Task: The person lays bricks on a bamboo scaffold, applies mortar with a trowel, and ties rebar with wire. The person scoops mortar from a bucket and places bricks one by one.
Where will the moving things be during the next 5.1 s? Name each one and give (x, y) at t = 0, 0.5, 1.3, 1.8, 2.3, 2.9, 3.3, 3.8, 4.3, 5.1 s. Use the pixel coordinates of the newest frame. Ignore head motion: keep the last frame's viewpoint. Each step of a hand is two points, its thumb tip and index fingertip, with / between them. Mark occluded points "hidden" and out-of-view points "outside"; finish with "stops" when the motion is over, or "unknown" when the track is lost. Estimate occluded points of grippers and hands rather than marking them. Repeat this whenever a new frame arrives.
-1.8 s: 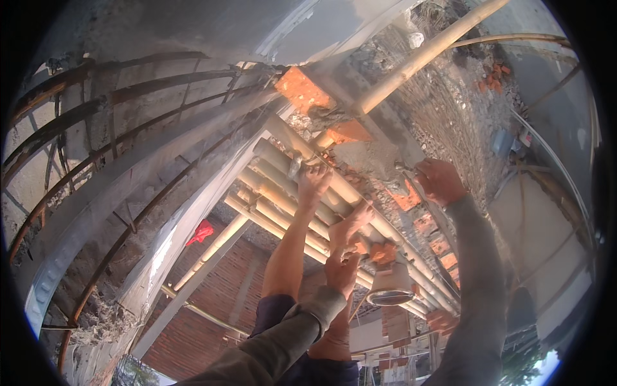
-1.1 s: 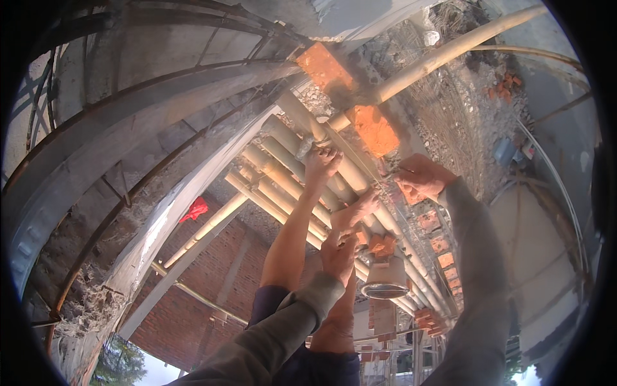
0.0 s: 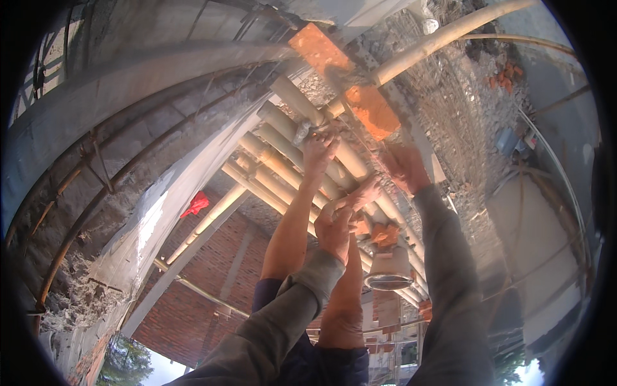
steel masonry trowel with wooden handle: (357, 127) (330, 215) (336, 101) (357, 211) (362, 55) (376, 48) (380, 102) (410, 115) (408, 101) (380, 52)
left hand: (349, 210)/(346, 202) (318, 205)/(314, 194) (291, 204)/(274, 189) (296, 94)/(292, 89) (321, 63)/(309, 56) (321, 63)/(307, 58) (319, 63)/(312, 66) (318, 65)/(317, 73) (314, 68)/(315, 73) (316, 61)/(307, 55)
right hand: (382, 156)/(389, 163) (371, 247)/(375, 242) (305, 148)/(312, 138) (373, 268)/(362, 275) (374, 72)/(357, 78) (385, 90)/(377, 102) (411, 141)/(409, 130) (434, 135)/(436, 128) (437, 127)/(438, 126) (407, 74)/(406, 71)

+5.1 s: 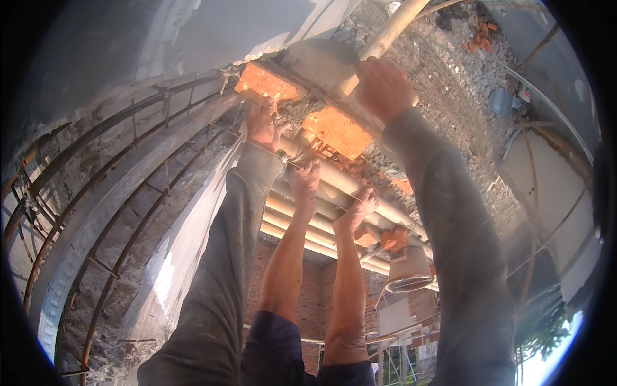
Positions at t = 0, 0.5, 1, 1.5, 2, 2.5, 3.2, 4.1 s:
steel masonry trowel with wooden handle: (330, 66) (318, 67) (309, 68) (301, 65) (339, 69) (361, 117) (373, 146) (327, 167)
left hand: (272, 94)/(265, 89) (269, 99)/(261, 86) (267, 101)/(261, 87) (270, 100)/(259, 89) (269, 102)/(261, 93) (280, 115)/(292, 111) (345, 293)/(350, 279) (338, 276)/(340, 263)
right hand: (364, 80)/(363, 77) (347, 83)/(346, 84) (332, 99)/(330, 99) (330, 96)/(325, 88) (378, 105)/(378, 95) (399, 152)/(398, 146) (412, 203)/(413, 191) (361, 189)/(368, 188)

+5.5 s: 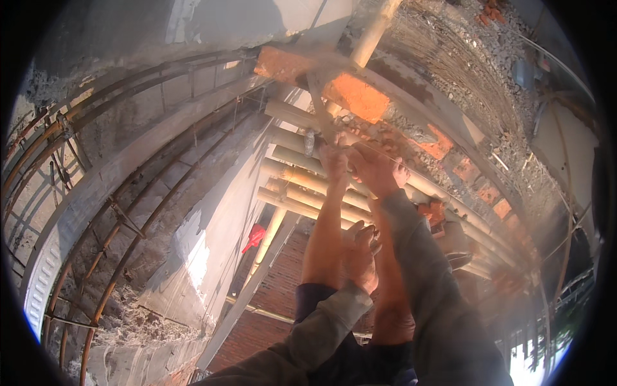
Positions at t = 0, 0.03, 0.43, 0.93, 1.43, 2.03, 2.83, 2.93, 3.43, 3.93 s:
steel masonry trowel with wooden handle: (322, 111) (323, 109) (380, 185) (454, 256) (430, 204) (450, 221) (405, 140) (404, 139) (409, 142) (398, 136)
left hand: (370, 230)/(362, 222) (368, 229)/(359, 222) (373, 221)/(363, 191) unknown
right hand: (349, 157)/(348, 163) (348, 159)/(346, 163) (386, 220)/(388, 209) (417, 256)/(420, 254) (392, 218)/(393, 218) (412, 222)/(409, 223) (378, 165)/(380, 166) (378, 165)/(379, 166) (384, 167)/(387, 169) (374, 167)/(377, 164)

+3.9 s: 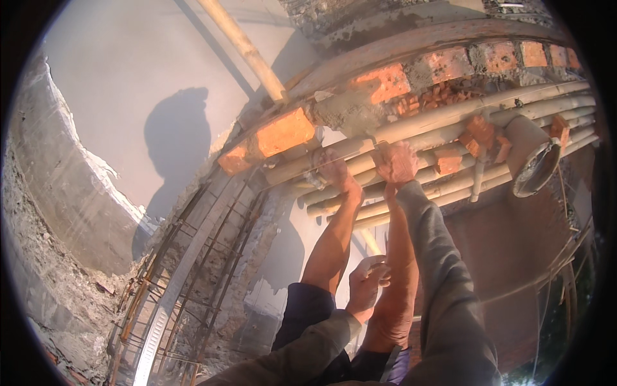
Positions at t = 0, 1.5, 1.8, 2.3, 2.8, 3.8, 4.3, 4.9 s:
steel masonry trowel with wooden handle: (355, 118) (531, 163) (527, 173) (527, 173) (527, 173) (527, 173) (527, 173) hidden
left hand: (383, 267)/(385, 258) (374, 245)/(371, 237) (382, 252)/(378, 235) unknown
right hand: (375, 155)/(379, 148) (514, 177)/(515, 175) (453, 241)/(457, 233) (391, 323)/(389, 316) (368, 347)/(371, 338) (395, 342)/(392, 336) (364, 349)/(361, 345) (418, 367)/(417, 363)

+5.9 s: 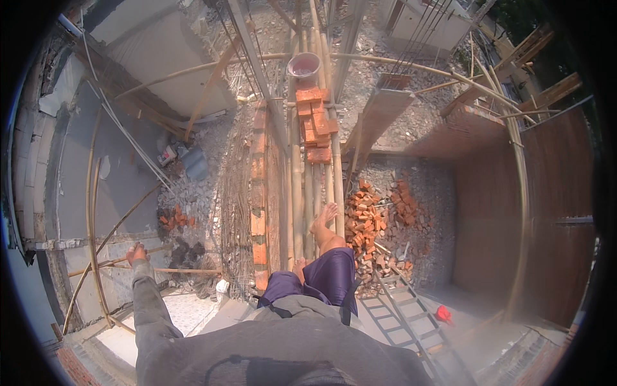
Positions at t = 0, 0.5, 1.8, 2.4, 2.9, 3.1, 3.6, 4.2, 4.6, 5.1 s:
left hand: (143, 242)/(140, 239) (238, 216)/(232, 212) (252, 185)/(256, 188) (256, 177)/(246, 177) (255, 112)/(254, 112) (255, 104)/(255, 104) (252, 89)/(250, 86) (262, 78)/(251, 75) stops
right hand: (357, 328)/(356, 329) (409, 177)/(406, 175) (358, 201)/(359, 205) (348, 199)/(350, 202) (324, 120)/(326, 116) (313, 114)/(313, 111) (303, 91)/(302, 91) (268, 88)/(269, 88) (261, 89)/(259, 89) (262, 88)/(261, 85)

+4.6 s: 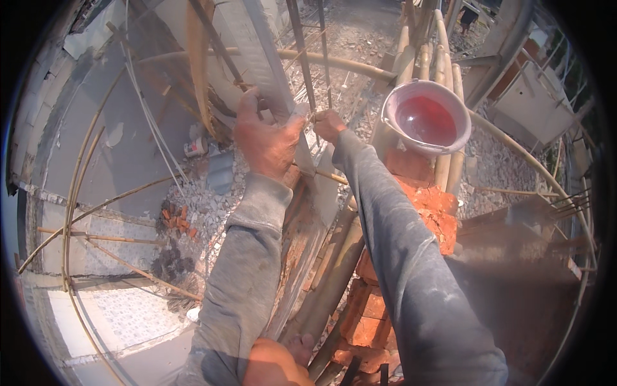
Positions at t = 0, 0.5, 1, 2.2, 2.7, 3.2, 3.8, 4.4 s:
left hand: (304, 109)/(272, 91) (305, 107)/(276, 91) (304, 110)/(274, 89) (305, 111)/(276, 90) (295, 115)/(273, 94) (300, 170)/(302, 163) (301, 173)/(303, 165) (291, 163)/(291, 159)
right hand: (309, 127)/(307, 125) (312, 128)/(314, 118) (307, 127)/(312, 125) (313, 121)/(317, 116) (318, 154)/(325, 151) (369, 136)/(372, 138) (439, 216)/(440, 205) (326, 189)/(329, 187)

